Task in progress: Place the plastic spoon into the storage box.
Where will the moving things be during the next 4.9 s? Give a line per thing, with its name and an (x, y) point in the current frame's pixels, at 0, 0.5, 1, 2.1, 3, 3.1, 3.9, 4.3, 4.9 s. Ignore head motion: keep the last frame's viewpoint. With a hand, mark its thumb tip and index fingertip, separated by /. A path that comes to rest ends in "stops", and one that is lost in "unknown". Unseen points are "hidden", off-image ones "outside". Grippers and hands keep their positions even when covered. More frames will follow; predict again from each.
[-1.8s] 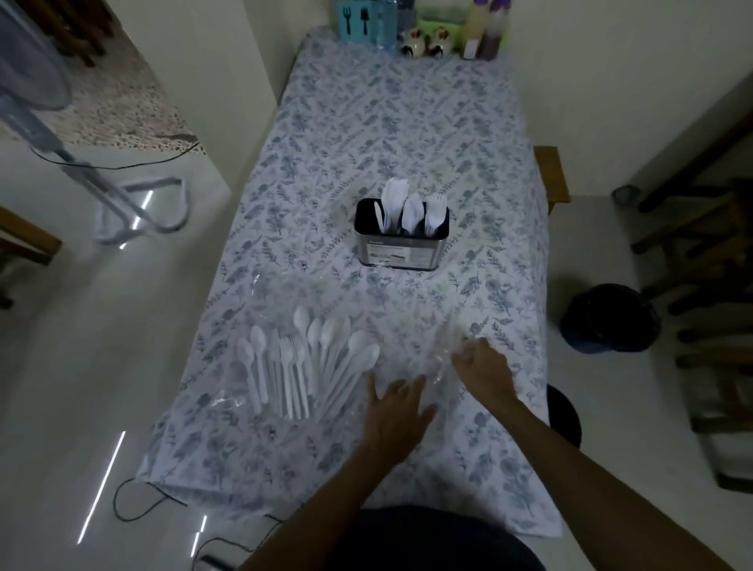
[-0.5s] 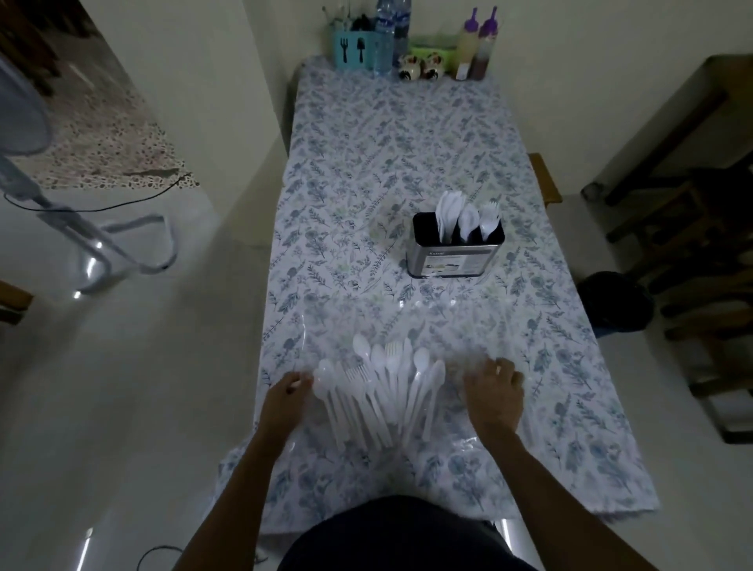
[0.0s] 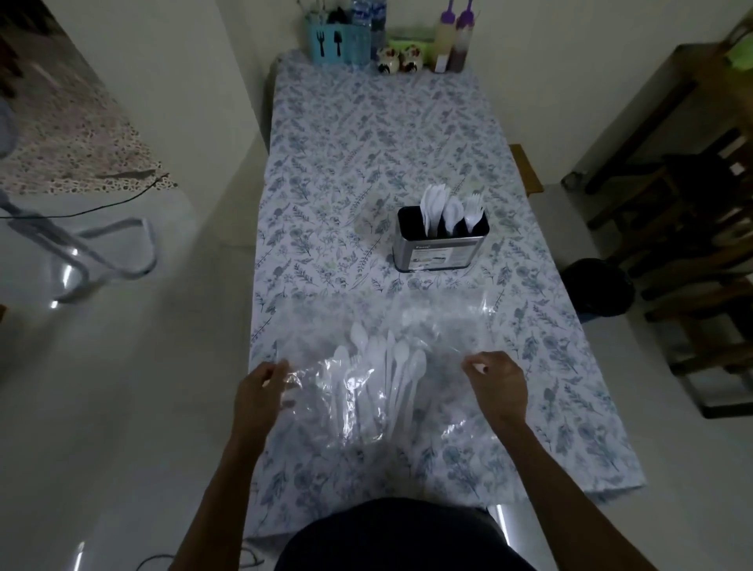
clear plastic bag: (384, 371) (383, 371) (385, 357) (384, 339) (376, 350) (373, 345) (358, 329) (352, 330) (361, 328)
bunch of white plastic forks: (374, 392) (383, 385) (403, 370) (453, 377) hidden hidden hidden hidden hidden
bunch of white plastic spoons: (384, 379) (388, 377) (409, 361) (455, 370) (464, 355) (463, 351) (436, 374) (423, 385) (427, 384)
left hand: (286, 362)/(292, 373) (278, 357)/(290, 361) (283, 340)/(292, 334) (314, 286)/(324, 283) (492, 392)/(445, 343) (465, 387)/(436, 341) (395, 349)/(388, 330) (398, 358)/(387, 335) (415, 360)/(387, 347)
right hand: (466, 363)/(467, 365) (467, 372)/(479, 361) (480, 355)/(483, 342) (478, 367)/(478, 355) (470, 357)/(472, 347) (473, 361)/(473, 345) (462, 393)/(429, 357) (444, 397)/(409, 355) (458, 392)/(447, 367)

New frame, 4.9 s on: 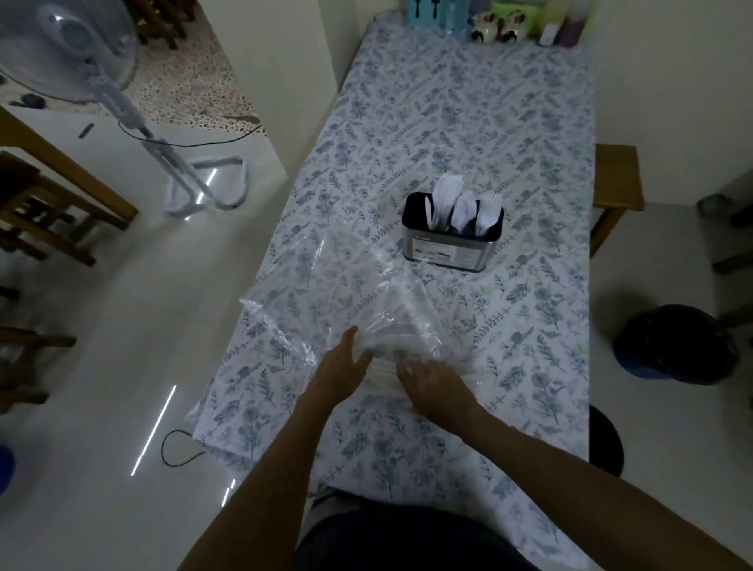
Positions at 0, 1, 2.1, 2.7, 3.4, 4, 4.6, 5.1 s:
clear plastic bag: (345, 301) (325, 276) (305, 282) stops
bunch of white plastic forks: hidden (418, 409) (419, 398) (415, 387) (359, 381) (365, 383) (372, 394) (364, 387)
bunch of white plastic spoons: (386, 374) (444, 340) (429, 368) stops
left hand: (372, 347)/(356, 326) (307, 330)/(312, 316) (352, 372)/(351, 344) (343, 352)/(344, 327) (381, 354)/(387, 363) (384, 366)/(388, 365) (388, 374)/(391, 379) (381, 356)/(381, 365)
right hand: (415, 394)/(412, 366) (443, 387)/(415, 384) (469, 388)/(502, 346) (399, 397)/(435, 392) (389, 388)/(401, 389) (417, 406)/(423, 416) (418, 386)/(420, 388) (373, 397)/(383, 400)

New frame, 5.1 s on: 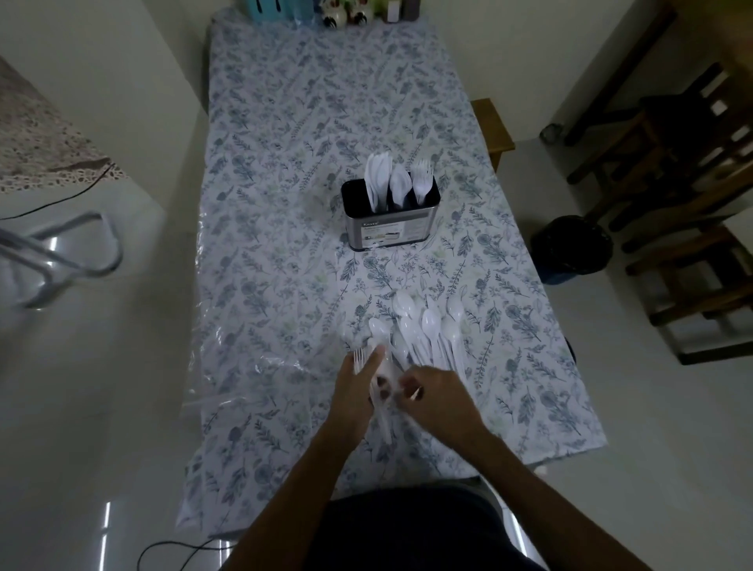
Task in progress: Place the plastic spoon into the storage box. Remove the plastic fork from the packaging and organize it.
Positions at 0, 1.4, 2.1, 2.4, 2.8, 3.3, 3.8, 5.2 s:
bunch of white plastic forks: (378, 386) (358, 390) (432, 200) (436, 158) (430, 170) (423, 183) stops
bunch of white plastic spoons: (424, 336) (424, 336) (424, 336) (424, 336) (424, 336) (424, 336) (424, 336) (392, 379)
left hand: (384, 349)/(386, 357) (337, 353)/(374, 370) (433, 208)/(430, 192) (434, 160)/(425, 150) (437, 197)/(411, 133) (409, 364)/(397, 343) (418, 352)/(420, 357) (397, 360)/(402, 362)
right hand: (393, 390)/(402, 389) (404, 373)/(413, 357) (443, 183)/(443, 179) (444, 134)/(444, 138) (420, 171)/(464, 112) (455, 361)/(464, 363) (465, 353)/(474, 353) (423, 369)/(427, 373)

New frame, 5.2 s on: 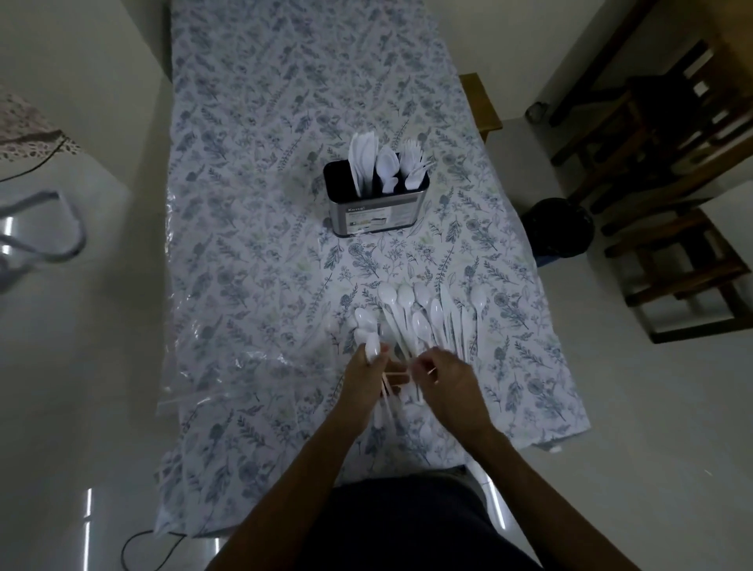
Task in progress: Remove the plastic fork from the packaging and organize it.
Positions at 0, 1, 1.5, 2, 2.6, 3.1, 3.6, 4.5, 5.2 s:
bunch of white plastic spoons: (380, 371) (376, 360) (359, 364) (355, 369) (335, 389) (347, 364) (336, 375) (346, 386) (372, 377)
left hand: (385, 352)/(391, 353) (395, 344)/(392, 347) (368, 351)/(365, 350) (363, 340)/(370, 347) (339, 356)/(334, 364) (356, 350)/(358, 350) (347, 354)/(347, 352) (350, 352)/(348, 359) (378, 340)/(370, 341)
right hand: (413, 362)/(417, 365) (395, 381)/(403, 381) (410, 350)/(417, 352) (385, 396)/(392, 397) (387, 379)/(393, 371) (354, 388)/(376, 398) (382, 375)/(388, 361) (373, 381)/(369, 389) (394, 405)/(390, 384)

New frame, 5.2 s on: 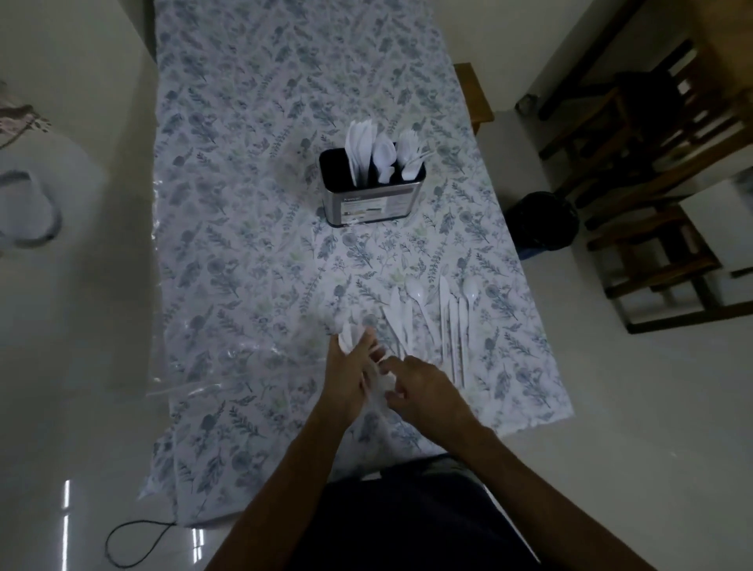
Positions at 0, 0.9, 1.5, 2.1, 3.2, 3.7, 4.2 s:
bunch of white plastic spoons: (366, 367) (415, 356) (433, 346) (442, 334) (442, 333) (446, 326) (442, 312)
left hand: (373, 331)/(364, 331) (417, 338)/(404, 325) (435, 318)/(430, 317) (441, 308)/(426, 311) (451, 316)/(442, 305) (419, 294)/(431, 282) (456, 295)/(433, 278)
right hand: (388, 394)/(384, 374) (479, 322)/(487, 324) (472, 343)/(484, 339) (467, 335)/(450, 316) (459, 356)/(456, 346) (450, 344)/(475, 347) (451, 336)/(473, 339)

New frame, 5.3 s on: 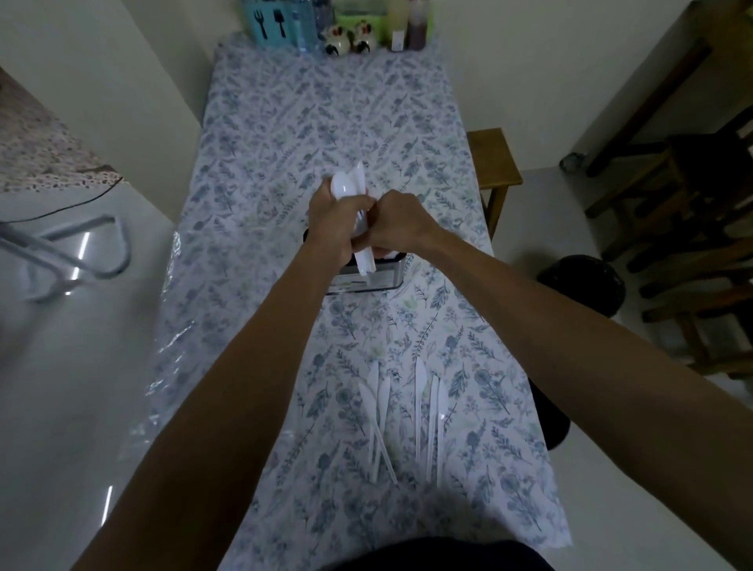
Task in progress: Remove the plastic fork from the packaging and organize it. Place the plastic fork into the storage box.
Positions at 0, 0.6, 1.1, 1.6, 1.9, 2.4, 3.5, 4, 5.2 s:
bunch of white plastic spoons: (356, 218) (357, 204) (361, 215) (362, 222) (345, 228) (365, 240) stops
bunch of white plastic knives: (406, 421) (406, 421) (406, 421) (406, 421) (406, 421) (406, 421) (404, 405) (381, 421) (344, 442)
left hand: (368, 206)/(361, 192) (367, 193)/(363, 186) (370, 209)/(353, 220) (375, 249)/(346, 207) (367, 275)/(334, 236) (383, 327)/(346, 296) (386, 414)/(388, 399) (363, 403)/(383, 412) (325, 416)/(342, 426)
right hand: (354, 248)/(371, 241) (350, 228)/(365, 228) (364, 244)/(372, 228) (372, 254)/(369, 205) (338, 244)/(352, 198) (377, 252)/(387, 232) (451, 429)/(451, 422) (391, 456)/(389, 451) (345, 451)/(355, 457)

